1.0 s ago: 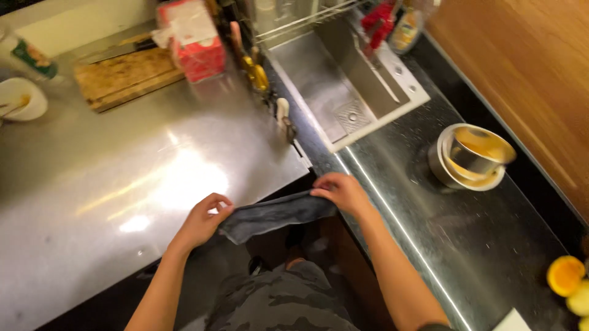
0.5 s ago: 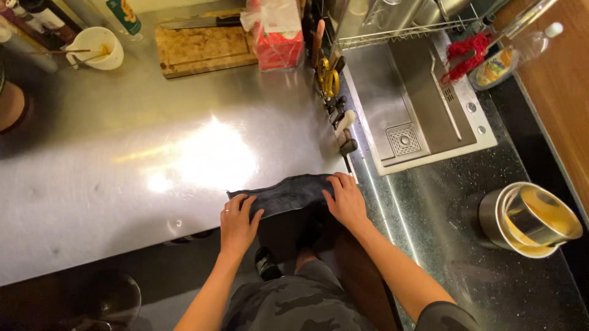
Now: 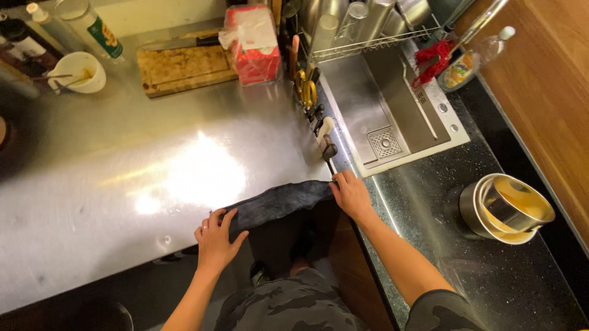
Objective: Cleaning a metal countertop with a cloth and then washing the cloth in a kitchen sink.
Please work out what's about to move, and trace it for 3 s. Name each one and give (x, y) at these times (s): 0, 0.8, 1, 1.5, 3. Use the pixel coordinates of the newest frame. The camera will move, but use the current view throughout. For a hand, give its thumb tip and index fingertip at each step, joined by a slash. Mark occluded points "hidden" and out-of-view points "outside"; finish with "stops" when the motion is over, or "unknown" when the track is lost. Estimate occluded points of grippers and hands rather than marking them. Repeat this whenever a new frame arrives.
dark grey cloth: (279, 203) (294, 202) (262, 219) (262, 219) hidden
stack of round metal cake pans: (505, 209) (505, 209) (505, 209) (505, 209) outside
left hand: (246, 233)/(233, 209) (264, 223)/(249, 204) (317, 215)/(312, 195) (375, 208)/(379, 203) outside
right hand: (331, 187)/(333, 177) (320, 199)/(331, 182) (340, 192)/(352, 183) (473, 255)/(461, 255) outside

